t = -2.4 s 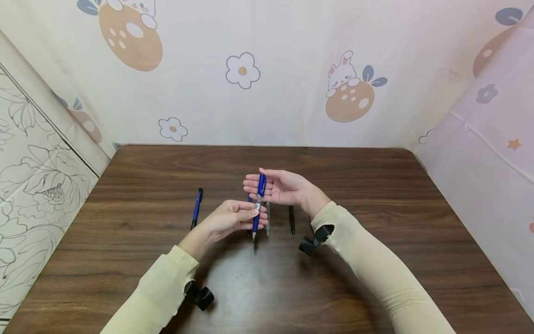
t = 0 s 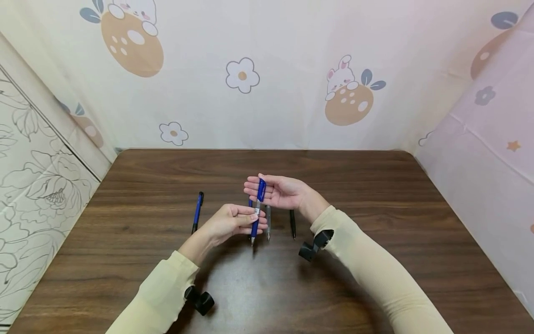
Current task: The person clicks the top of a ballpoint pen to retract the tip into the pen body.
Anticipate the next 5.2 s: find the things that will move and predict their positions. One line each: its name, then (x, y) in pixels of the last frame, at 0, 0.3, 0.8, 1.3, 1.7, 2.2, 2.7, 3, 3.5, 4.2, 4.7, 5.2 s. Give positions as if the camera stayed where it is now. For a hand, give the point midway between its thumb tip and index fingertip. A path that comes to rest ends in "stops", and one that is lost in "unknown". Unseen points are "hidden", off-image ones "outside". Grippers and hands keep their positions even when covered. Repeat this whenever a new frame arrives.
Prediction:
blue pen with white label: (258, 211) (259, 210) (260, 213) (262, 213) (263, 213) (264, 214) (264, 215) (265, 216) (267, 216) (267, 218) (261, 221) (239, 223)
left hand: (269, 218) (269, 217) (268, 219) (268, 219) (268, 219) (269, 219) (268, 219) (268, 219) (266, 217) (265, 215) (256, 215) (237, 218)
right hand: (261, 177) (261, 177) (262, 179) (263, 178) (264, 176) (264, 175) (264, 174) (263, 173) (263, 174) (263, 175) (264, 177) (273, 180)

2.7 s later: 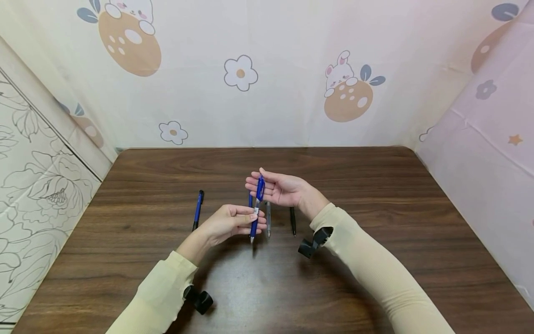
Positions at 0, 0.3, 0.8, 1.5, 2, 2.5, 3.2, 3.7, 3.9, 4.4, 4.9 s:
blue pen with white label: (256, 210) (256, 210) (257, 210) (256, 210) (248, 212) (229, 214) (220, 215) stops
left hand: (268, 217) (267, 216) (266, 214) (265, 212) (256, 212) (237, 216) (228, 217) (226, 219) (227, 218) (227, 215) (246, 204)
right hand: (263, 172) (263, 171) (262, 172) (262, 173) (263, 175) (273, 177) (278, 179) (280, 178) (280, 178) (283, 179) (287, 183)

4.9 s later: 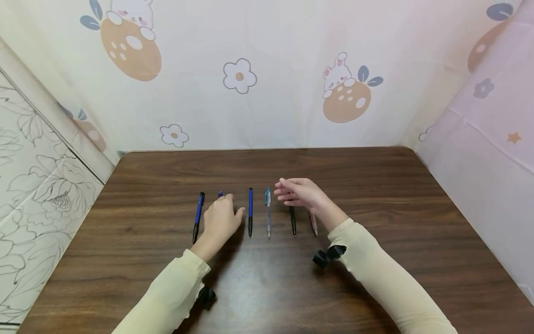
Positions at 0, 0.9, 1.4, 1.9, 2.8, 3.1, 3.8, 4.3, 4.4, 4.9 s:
blue pen with black grip: (250, 212) (250, 212) (251, 209) (251, 213) (254, 218) (255, 218) (256, 218) (259, 219) stops
left hand: (246, 205) (260, 212) (259, 214) (258, 214) (263, 217) (265, 218) (267, 218) (269, 218) (269, 218) (274, 219)
right hand: (286, 184) (283, 190) (286, 187) (285, 189) (279, 190) (277, 188) (270, 186) stops

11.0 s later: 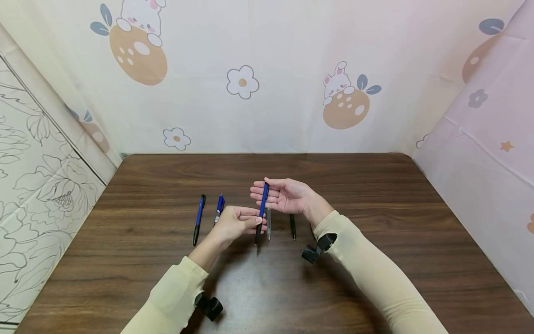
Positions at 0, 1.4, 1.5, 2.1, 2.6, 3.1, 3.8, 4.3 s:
blue pen with black grip: (261, 213) (262, 213) (261, 213) (261, 214) (260, 215) (260, 217) (258, 217) (246, 218)
left hand: (271, 218) (271, 221) (271, 221) (270, 222) (268, 222) (269, 223) (265, 222) (254, 221)
right hand: (267, 182) (267, 181) (266, 181) (266, 181) (266, 182) (266, 183) (269, 184) (278, 185)

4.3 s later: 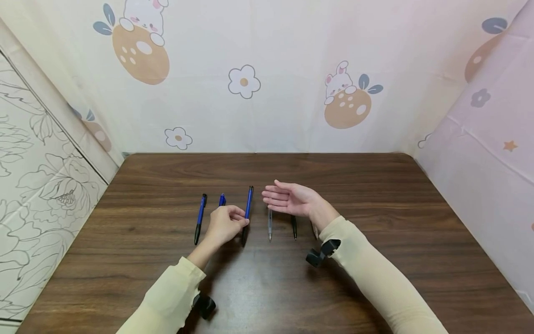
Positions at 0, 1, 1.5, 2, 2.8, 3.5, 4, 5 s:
blue pen with black grip: (247, 216) (243, 218) (240, 219) (237, 211) stops
left hand: (255, 220) (248, 229) (247, 228) (249, 218) (277, 216) stops
right hand: (279, 184) (282, 181) (287, 182) (292, 185) (292, 192) (292, 191) (294, 191) (288, 191)

